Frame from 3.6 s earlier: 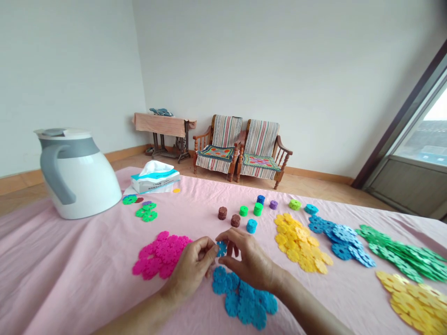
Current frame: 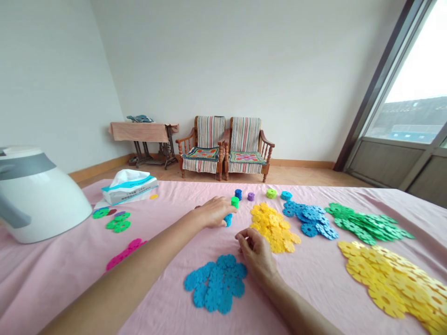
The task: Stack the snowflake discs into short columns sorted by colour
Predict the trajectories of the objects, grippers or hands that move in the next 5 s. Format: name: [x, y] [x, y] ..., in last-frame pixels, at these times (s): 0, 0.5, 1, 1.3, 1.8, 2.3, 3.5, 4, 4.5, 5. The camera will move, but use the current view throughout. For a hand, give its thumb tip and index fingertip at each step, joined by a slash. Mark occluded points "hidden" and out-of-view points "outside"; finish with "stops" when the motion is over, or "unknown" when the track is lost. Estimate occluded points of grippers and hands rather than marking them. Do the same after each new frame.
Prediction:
light blue snowflake disc: hidden hidden hidden hidden [190, 278] [194, 275] [212, 230] [197, 225] [215, 231] [218, 233]

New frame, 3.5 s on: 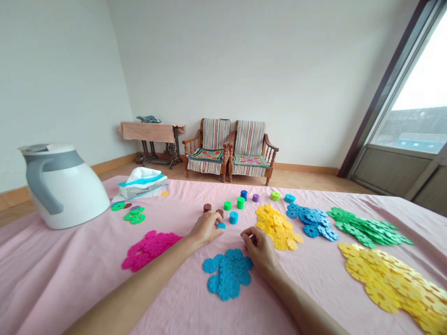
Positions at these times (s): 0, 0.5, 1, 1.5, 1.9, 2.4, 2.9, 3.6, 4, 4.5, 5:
light blue snowflake disc: [221, 226] [207, 221] [223, 227] [227, 228] [227, 228] [227, 228] hidden hidden hidden hidden hidden
light blue snowflake disc: hidden hidden hidden [210, 265] [209, 261] [215, 233] [226, 226] [222, 231] [223, 231] hidden hidden
left hand: [222, 231]/[223, 226] [207, 224]/[208, 221] [224, 232]/[226, 226] [211, 268]/[218, 253] [209, 270]/[213, 260] [214, 238]/[218, 232] [228, 230]/[233, 227] [224, 234]/[227, 230] [223, 229]/[230, 214] [223, 230]/[230, 207] [223, 230]/[230, 207]
right hand: [244, 234]/[242, 240] [244, 235]/[243, 240] [245, 236]/[242, 240] [245, 237]/[242, 240] [245, 237]/[242, 240] [245, 237]/[242, 241] [245, 236]/[242, 240] [245, 236]/[242, 240] [249, 229]/[244, 215] stops

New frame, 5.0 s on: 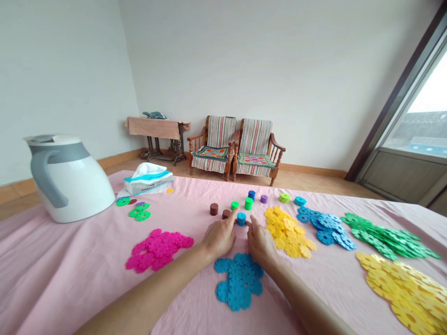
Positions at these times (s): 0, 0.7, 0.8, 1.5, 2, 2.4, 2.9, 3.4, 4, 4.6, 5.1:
light blue snowflake disc: hidden hidden hidden hidden [230, 266] [229, 251] [237, 229] [229, 235] [228, 235] hidden hidden
light blue snowflake disc: hidden hidden hidden hidden hidden [224, 248] [224, 248] [224, 248] [223, 249] [220, 243] [230, 230]
left hand: [230, 232]/[239, 207] [226, 229]/[234, 229] [227, 230]/[233, 228] [229, 236]/[231, 227] [215, 249]/[220, 248] [225, 255]/[222, 262] [216, 235]/[214, 245] [213, 235]/[212, 244] [209, 249]/[217, 245] [214, 247]/[215, 250] [213, 237]/[212, 243]
right hand: [252, 229]/[250, 215] [253, 235]/[242, 232] [253, 235]/[242, 231] [249, 248]/[241, 245] [243, 276]/[229, 270] [232, 253]/[228, 247] [234, 236]/[235, 228] [229, 238]/[230, 233] [229, 251]/[224, 245] [225, 253]/[218, 240] [230, 234]/[231, 227]

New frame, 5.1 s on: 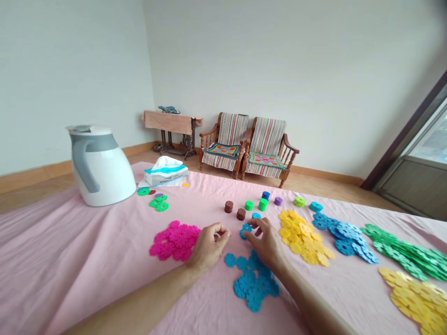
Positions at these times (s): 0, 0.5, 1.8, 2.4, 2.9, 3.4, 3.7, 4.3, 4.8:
light blue snowflake disc: [230, 260] [230, 260] [235, 241] [250, 229] [245, 232] stops
left hand: [231, 233]/[229, 239] [230, 232]/[228, 238] [237, 233]/[230, 243] [232, 229]/[230, 240] [232, 232]/[229, 242] [232, 237]/[229, 246] [235, 249]/[236, 252] [239, 253]/[239, 253] [231, 253]/[240, 257]
right hand: [246, 232]/[247, 226] [245, 235]/[246, 229] [237, 249]/[233, 239] [248, 230]/[250, 224] [245, 235]/[245, 229] [249, 265]/[245, 257] [250, 266]/[246, 261] [253, 254]/[248, 254] [251, 267]/[242, 263]

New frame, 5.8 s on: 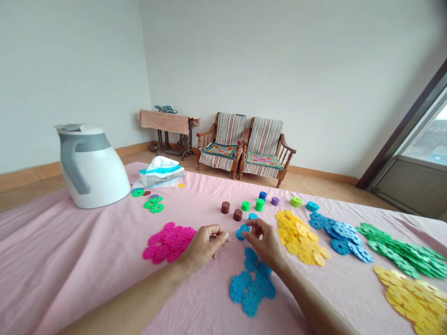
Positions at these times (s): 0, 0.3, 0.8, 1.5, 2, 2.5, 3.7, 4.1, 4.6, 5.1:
light blue snowflake disc: [250, 252] [250, 252] [250, 252] [243, 246] [234, 243] [247, 228] [241, 232] [241, 232] hidden hidden
light blue snowflake disc: hidden hidden hidden hidden hidden [249, 254] [249, 257] [248, 243] [243, 230] [241, 231]
left hand: [231, 233]/[228, 244] [231, 235]/[229, 244] [232, 235]/[228, 245] [234, 245]/[232, 246] [233, 239]/[229, 246] [231, 235]/[229, 243] [218, 253]/[224, 262] [214, 254]/[222, 261] stops
right hand: [245, 230]/[247, 225] [242, 235]/[243, 230] [250, 237]/[249, 235] [248, 251]/[244, 252] [237, 255]/[231, 240] [245, 231]/[246, 225] [256, 262]/[249, 254] [251, 249]/[251, 243] [245, 234]/[246, 230] [244, 235]/[245, 230]

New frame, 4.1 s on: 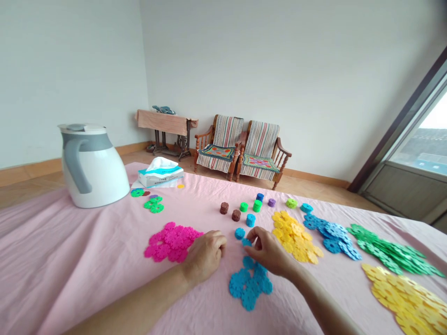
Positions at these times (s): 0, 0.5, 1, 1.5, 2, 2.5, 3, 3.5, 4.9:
light blue snowflake disc: [247, 242] [242, 230] [240, 231] [241, 230] [241, 230] [241, 230] [241, 230] hidden hidden
light blue snowflake disc: [248, 262] [248, 262] [248, 262] [248, 262] [250, 249] [248, 237] [240, 240] [231, 241] [240, 230]
left hand: [214, 253]/[222, 259] [213, 253]/[222, 258] [214, 252]/[221, 257] [214, 252]/[222, 257] [214, 252]/[221, 257] [215, 251]/[224, 257] [222, 246]/[231, 244] [231, 237]/[228, 248] [236, 291]/[239, 269]
right hand: [249, 248]/[249, 242] [243, 234]/[245, 230] [242, 235]/[243, 229] [256, 271]/[248, 260] [253, 242]/[251, 241] [254, 242]/[248, 233] [245, 244]/[244, 236] [236, 252]/[231, 239] [264, 231]/[262, 241]

